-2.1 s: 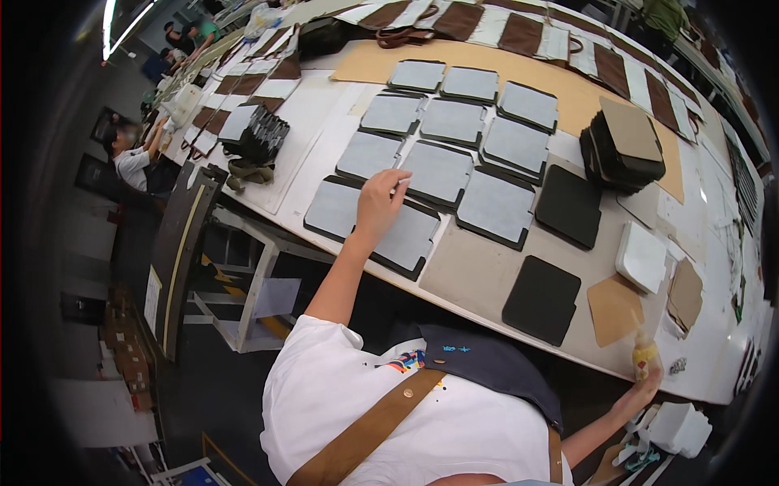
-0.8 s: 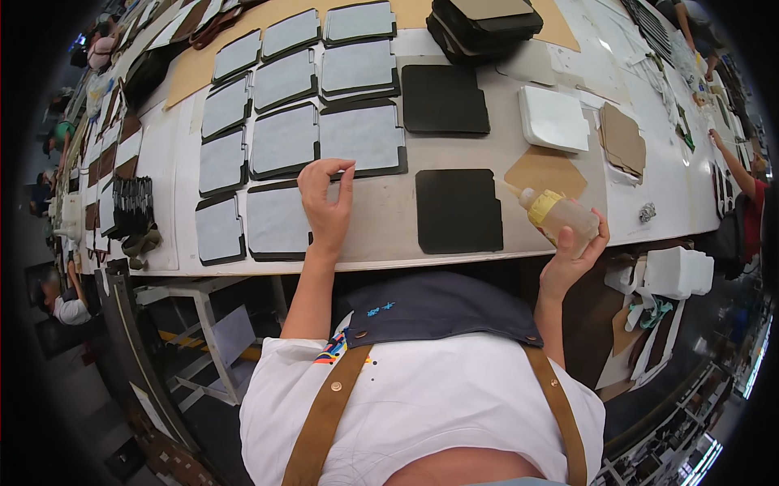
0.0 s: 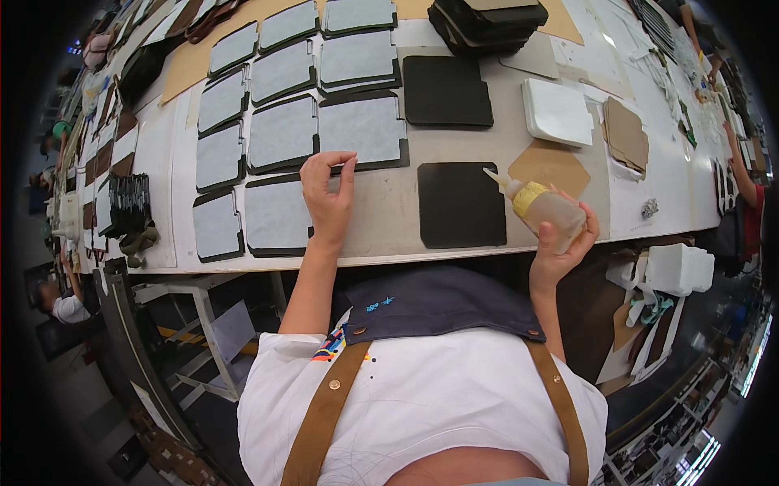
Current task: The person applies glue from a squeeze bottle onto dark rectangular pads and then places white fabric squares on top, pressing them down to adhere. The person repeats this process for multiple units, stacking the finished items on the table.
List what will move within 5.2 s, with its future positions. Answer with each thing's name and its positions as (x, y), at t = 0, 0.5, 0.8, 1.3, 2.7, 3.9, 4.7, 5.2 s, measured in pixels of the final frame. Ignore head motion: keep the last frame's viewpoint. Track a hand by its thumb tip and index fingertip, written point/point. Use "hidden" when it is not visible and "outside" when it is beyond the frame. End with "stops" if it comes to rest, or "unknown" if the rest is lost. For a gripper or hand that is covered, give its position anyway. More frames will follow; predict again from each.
glue squeeze bottle with yellow collar: (545, 210) (509, 207) (485, 203) (498, 165) (578, 163) (574, 188) (572, 202) (570, 215)
right hand: (543, 221)/(582, 202) (495, 225)/(547, 193) (469, 224)/(522, 182) (504, 175)/(526, 128) (602, 167)/(603, 140) (587, 199)/(603, 155) (587, 217)/(598, 166) (585, 228)/(593, 177)

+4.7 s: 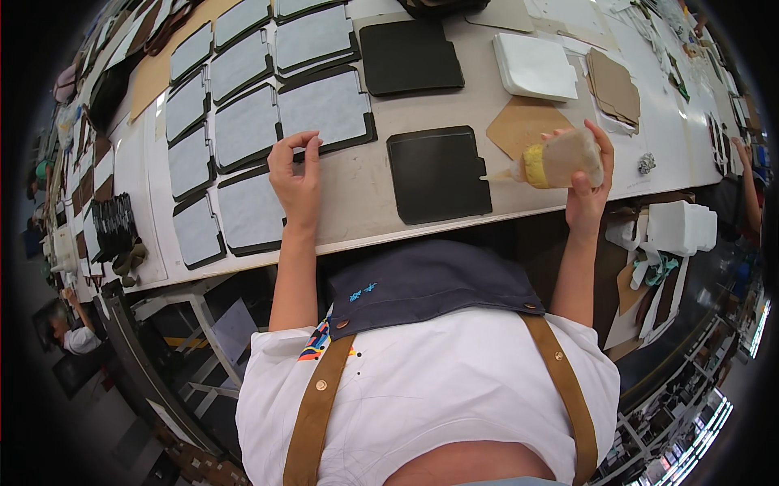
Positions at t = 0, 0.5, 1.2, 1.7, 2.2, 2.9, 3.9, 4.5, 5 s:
glue squeeze bottle with yellow collar: (560, 162) (559, 177) (555, 246) (529, 253) (477, 253) (588, 182) stops
white fabric square: (537, 64) (537, 64) (537, 64) (537, 64) (537, 64) (537, 64) (648, 84) (435, 176) (444, 183)
left hand: (315, 141)/(314, 137) (316, 142)/(314, 137) (314, 139)/(313, 134) (315, 140)/(314, 134) (316, 139)/(316, 133) (315, 142)/(314, 135) (317, 144)/(319, 134) (402, 153)/(425, 138) (412, 195)/(399, 151)
right hand: (578, 176)/(586, 121) (577, 189)/(582, 132) (561, 264)/(592, 238) (523, 276)/(577, 246) (461, 288)/(524, 239) (616, 186)/(639, 188) (670, 98)/(667, 96) (479, 173)/(490, 148) (480, 172)/(485, 172)

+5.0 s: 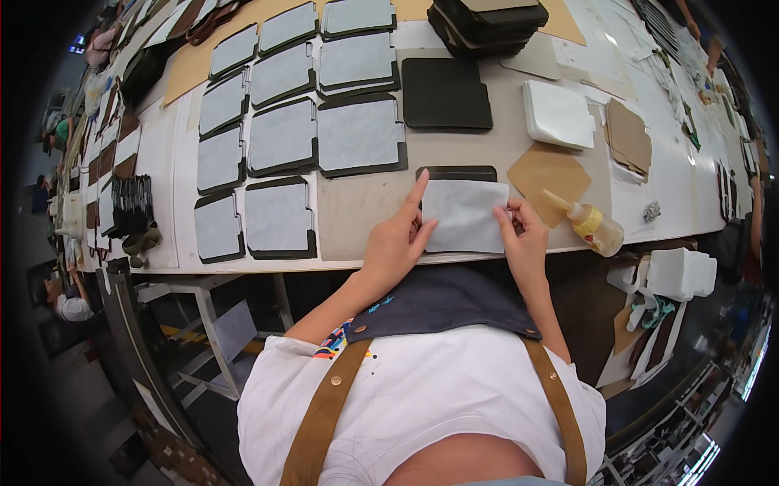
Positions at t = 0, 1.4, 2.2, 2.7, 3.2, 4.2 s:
left hand: (432, 225)/(426, 182) (430, 214)/(426, 187) (425, 218)/(425, 190) (425, 223)/(419, 187) (433, 225)/(439, 182) (414, 262)/(419, 245)
right hand: (497, 210)/(501, 210) (492, 199)/(495, 184) (490, 203)/(494, 188) (497, 204)/(504, 180) (487, 214)/(484, 184) (486, 251)/(487, 246)

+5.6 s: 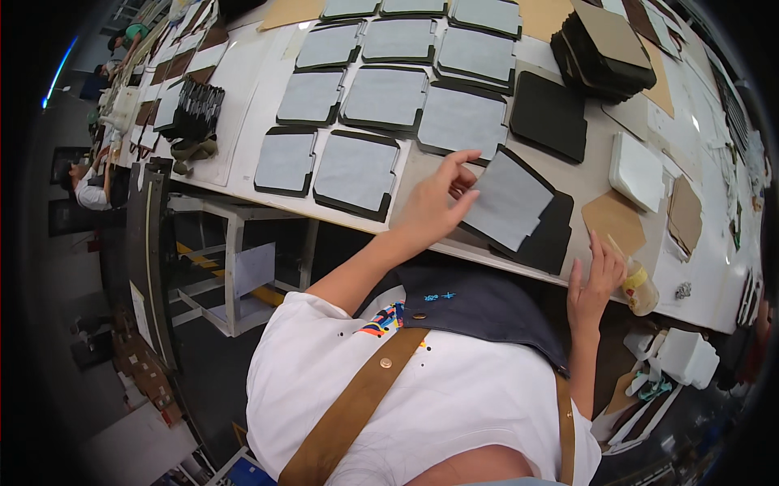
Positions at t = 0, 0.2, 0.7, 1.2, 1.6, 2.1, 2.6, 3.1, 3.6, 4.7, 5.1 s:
glue squeeze bottle with yellow collar: (638, 287) (638, 287) (638, 287) (638, 287) (638, 287) (633, 286) (624, 270) (615, 265) (609, 262) (571, 220) (581, 201)
dark rectangular pad: (508, 199) (386, 151) (307, 102) stops
white fabric square: (505, 200) (385, 151) (306, 102) stops
left hand: (471, 193)/(470, 156) (349, 139)/(351, 122) (277, 100)/(270, 92) (317, 87)/(315, 71) (411, 117)/(418, 97) (494, 203)/(512, 191) (491, 207)/(507, 200) (483, 193)/(495, 186) (482, 192)/(494, 186) (480, 187)/(491, 181) (479, 183)/(489, 178)
right hand: (577, 262)/(589, 237) (579, 269)/(594, 246) (578, 283)/(591, 264) (579, 298)/(582, 285) (633, 306)/(626, 293) (647, 296)/(648, 287) (616, 278)/(653, 269) (609, 269)/(643, 266) (601, 266)/(637, 262) (558, 237)/(605, 205) (580, 216)/(611, 175)

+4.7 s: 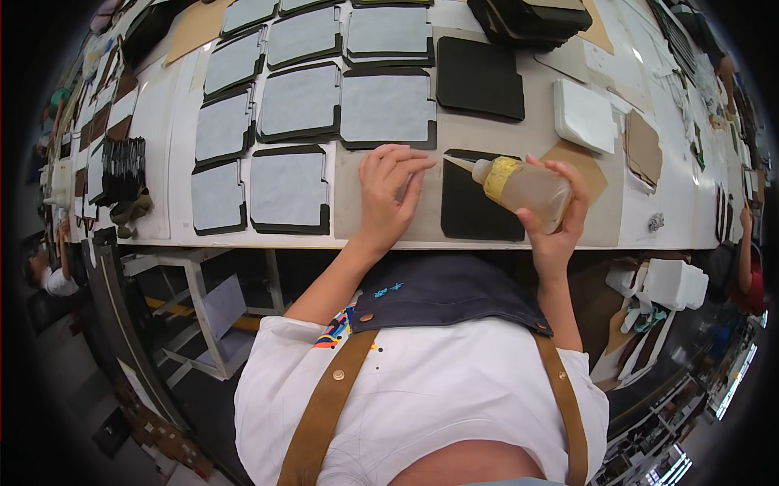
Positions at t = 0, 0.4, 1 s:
glue squeeze bottle with yellow collar: (525, 188) (532, 165) (526, 190)
right hand: (514, 209)/(559, 165) (533, 181)/(559, 130) (531, 207)/(545, 150)

